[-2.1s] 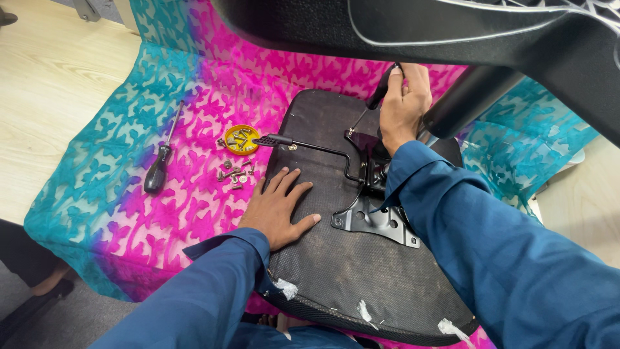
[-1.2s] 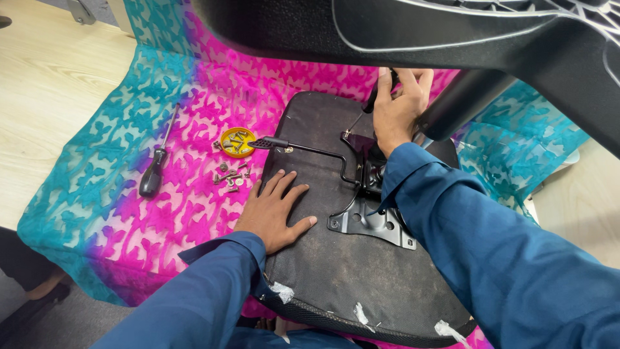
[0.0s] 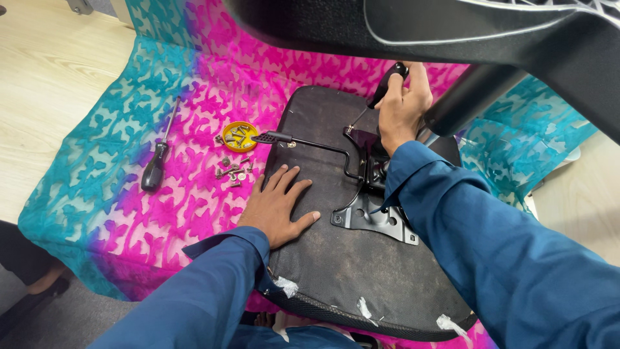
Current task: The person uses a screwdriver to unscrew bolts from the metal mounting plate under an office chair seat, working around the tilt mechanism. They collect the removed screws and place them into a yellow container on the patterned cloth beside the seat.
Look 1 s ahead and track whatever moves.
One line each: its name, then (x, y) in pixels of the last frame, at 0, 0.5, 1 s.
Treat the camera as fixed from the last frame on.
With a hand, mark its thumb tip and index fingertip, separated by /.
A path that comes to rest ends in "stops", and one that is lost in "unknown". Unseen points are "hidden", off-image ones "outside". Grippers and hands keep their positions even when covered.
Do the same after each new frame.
right hand: (392, 70)/(396, 54) (387, 70)/(385, 56) (379, 77)/(387, 58)

